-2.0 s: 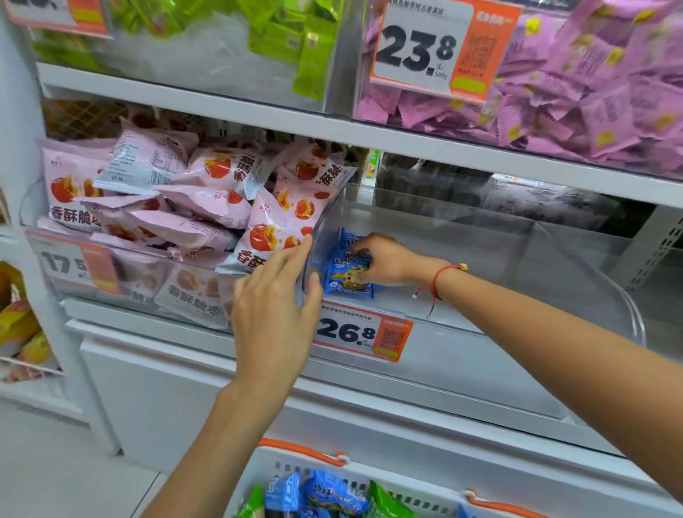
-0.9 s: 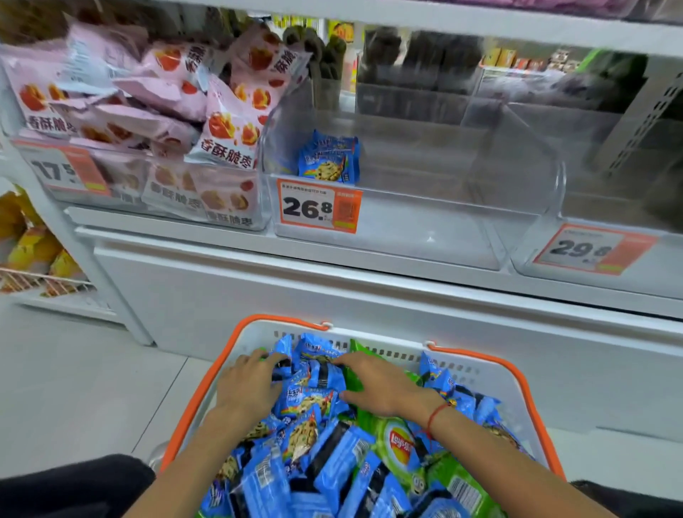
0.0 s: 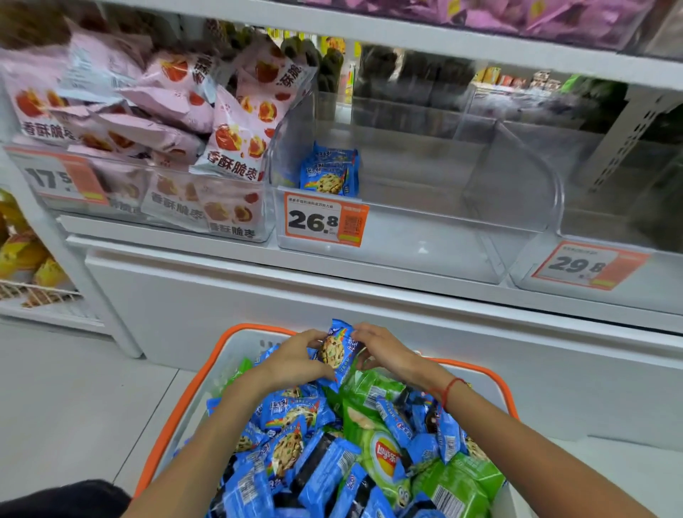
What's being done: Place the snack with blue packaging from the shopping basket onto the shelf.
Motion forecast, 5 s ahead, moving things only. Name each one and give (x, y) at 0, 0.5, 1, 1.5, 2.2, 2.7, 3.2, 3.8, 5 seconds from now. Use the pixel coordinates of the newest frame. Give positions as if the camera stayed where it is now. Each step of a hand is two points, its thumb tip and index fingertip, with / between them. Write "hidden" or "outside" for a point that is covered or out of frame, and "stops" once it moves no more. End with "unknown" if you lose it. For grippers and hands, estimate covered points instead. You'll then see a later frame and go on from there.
blue cookie packet: (337, 351) (339, 342) (339, 313) (349, 205) (321, 191) (320, 190) (328, 184) stops
blue cookie packet: hidden hidden hidden hidden hidden hidden hidden (313, 404) (357, 280)
left hand: (338, 373)/(335, 338) (333, 341)/(321, 329) (325, 314)/(322, 312) (324, 176)/(330, 193) (275, 175)/(271, 137) (274, 174)/(268, 137) (281, 177)/(271, 136) (300, 385)/(300, 355) (348, 259)/(353, 267)
right hand: (351, 332)/(343, 339) (340, 307)/(336, 318) (348, 307)/(339, 296) (350, 201)/(346, 177) (321, 186)/(323, 170) (323, 191)/(319, 166) (366, 192)/(356, 166) (358, 393)/(350, 365) (361, 287)/(355, 255)

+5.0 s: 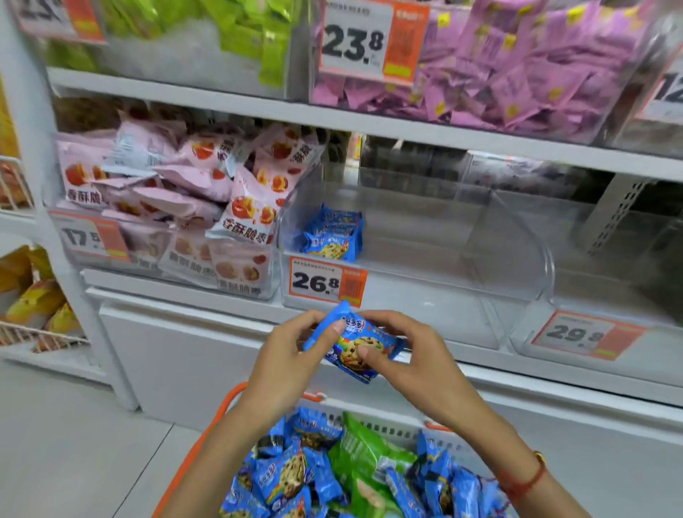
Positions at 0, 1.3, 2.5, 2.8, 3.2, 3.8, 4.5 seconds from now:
blue cookie packet: (353, 344) (323, 249) (332, 245) (332, 245) (332, 245) (332, 245) hidden
blue cookie packet: hidden hidden (297, 468) (292, 469) (319, 448) (361, 367) (333, 250)
left hand: (345, 324)/(350, 330) (280, 237)/(274, 209) (283, 467)/(291, 432) (273, 464)/(293, 443) (300, 457)/(301, 425) (344, 370)/(349, 352) (282, 229)/(280, 198)
right hand: (358, 350)/(352, 319) (327, 255)/(324, 241) (328, 491)/(325, 460) (296, 472)/(300, 444) (325, 455)/(340, 438) (359, 373)/(360, 337) (332, 256)/(338, 239)

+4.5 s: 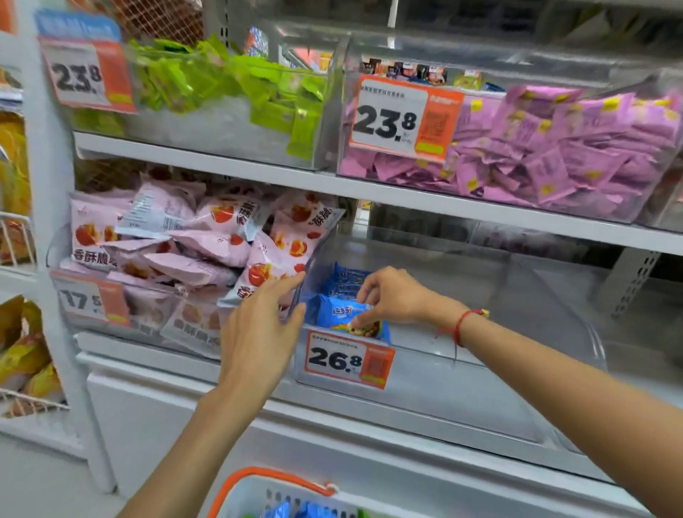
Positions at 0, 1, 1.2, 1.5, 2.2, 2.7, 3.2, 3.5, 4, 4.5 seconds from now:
blue cookie packet: (352, 318) (335, 315) (338, 315) (349, 318) (349, 318) (349, 318) (349, 318) (349, 318) (349, 318) hidden
blue cookie packet: hidden hidden hidden hidden outside outside (387, 490) (401, 461) (366, 297) (334, 316)
left hand: (301, 300)/(301, 266) (301, 304)/(302, 270) (302, 302)/(303, 268) (313, 318)/(305, 285) outside outside/(357, 506) (370, 481)/(354, 467) (373, 448)/(389, 436) (303, 306)/(296, 280) (302, 308)/(296, 282)
right hand: (351, 326)/(357, 306) (339, 324)/(332, 306) (352, 305)/(342, 289) (388, 335)/(380, 307) outside outside (418, 434)/(404, 477) (403, 450)/(392, 429) (378, 298)/(373, 286) (339, 330)/(340, 321)

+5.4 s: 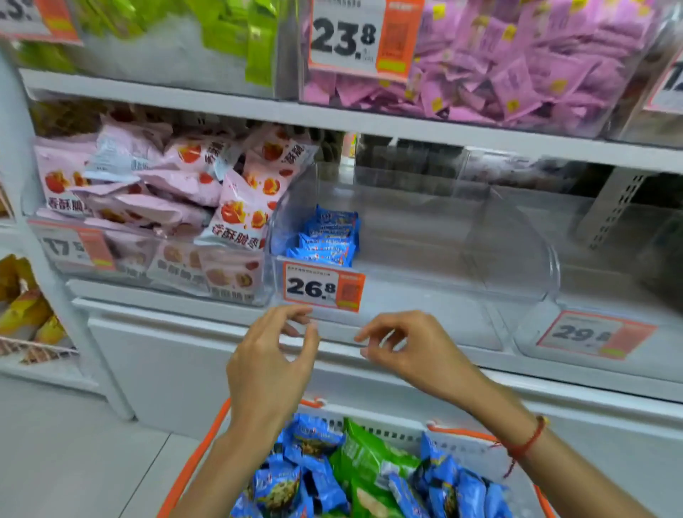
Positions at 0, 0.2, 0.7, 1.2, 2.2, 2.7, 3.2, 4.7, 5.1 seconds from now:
blue cookie packet: (314, 436) (314, 436) (307, 443) (316, 435) (350, 250) (331, 258) stops
blue cookie packet: outside outside outside outside hidden hidden hidden (310, 497) (327, 319)
left hand: (313, 321)/(312, 313) (307, 409)/(312, 394) (284, 448)/(283, 418) (304, 429)/(304, 384) (337, 222)/(341, 220) (305, 260)/(309, 258) (341, 234)/(339, 238) (316, 498)/(312, 478) (316, 327)/(331, 302)
right hand: (363, 352)/(355, 346) (366, 438)/(353, 431) (322, 440)/(322, 418) (321, 431)/(321, 414) (360, 231)/(367, 258) (331, 274)/(347, 272) (364, 240)/(360, 239) (311, 473)/(312, 476) (339, 309)/(336, 314)

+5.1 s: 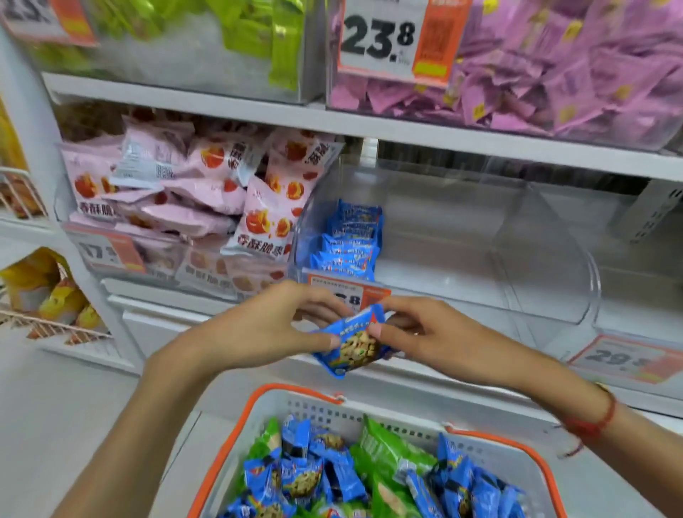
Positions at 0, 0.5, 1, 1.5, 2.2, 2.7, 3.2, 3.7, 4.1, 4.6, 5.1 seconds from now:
blue cookie packet: (353, 341) (357, 240) (343, 269) (347, 269) (346, 272) (345, 272) (353, 269) stops
blue cookie packet: hidden hidden hidden hidden hidden hidden (345, 482) (345, 482) (335, 474) (366, 471) (404, 343)
left hand: (342, 344)/(357, 319) (347, 235)/(358, 224) (338, 270)/(349, 260) (334, 274)/(341, 273) (333, 274)/(340, 265) (316, 274)/(324, 273) (355, 306)/(359, 306) (316, 463)/(327, 436) (315, 473)/(328, 445) (366, 447)/(372, 418) (384, 328)/(380, 318)
right hand: (365, 328)/(361, 331) (390, 246)/(381, 249) (364, 278)/(370, 281) (360, 261)/(358, 266) (362, 266)/(360, 265) (359, 283)/(341, 277) (384, 316)/(373, 312) (360, 486)/(347, 463) (350, 470)/(343, 455) (383, 448)/(377, 463) (387, 342)/(408, 303)

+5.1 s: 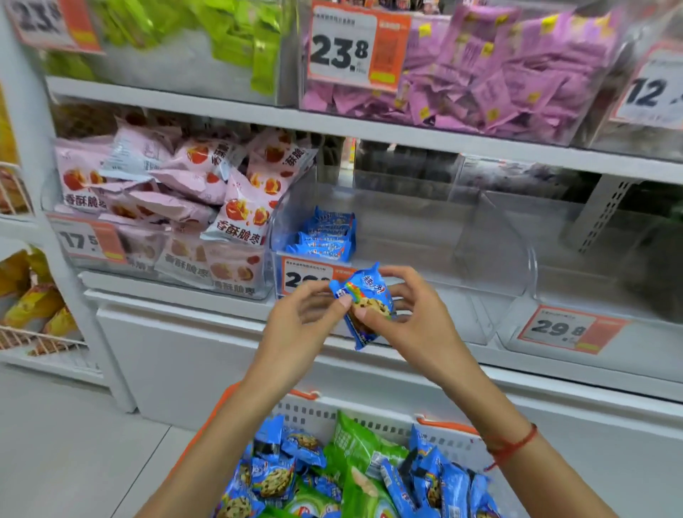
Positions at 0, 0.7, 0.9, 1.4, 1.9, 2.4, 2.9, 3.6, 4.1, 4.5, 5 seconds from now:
blue cookie packet: (365, 303) (378, 230) (370, 230) (366, 228) (367, 228) (369, 230) (369, 230) (369, 230) (369, 230) (369, 230) hidden
blue cookie packet: outside outside outside outside outside outside outside (331, 476) (349, 404) (346, 349) (375, 224)
left hand: (349, 296)/(346, 288) (349, 237)/(342, 222) (349, 238)/(342, 226) (350, 237)/(342, 226) (349, 236)/(342, 227) (348, 229)/(352, 230) (315, 491)/(319, 480) (321, 460)/(312, 456) (340, 427)/(347, 398) (328, 355)/(332, 346) (285, 229)/(285, 205)
right hand: (352, 309)/(370, 273) (374, 236)/(381, 212) (368, 239)/(370, 220) (364, 231)/(362, 215) (377, 232)/(368, 211) (374, 260)/(374, 246) (354, 476)/(352, 457) (326, 465)/(333, 450) (358, 378)/(352, 394) (364, 329)/(362, 332) (375, 219)/(380, 210)

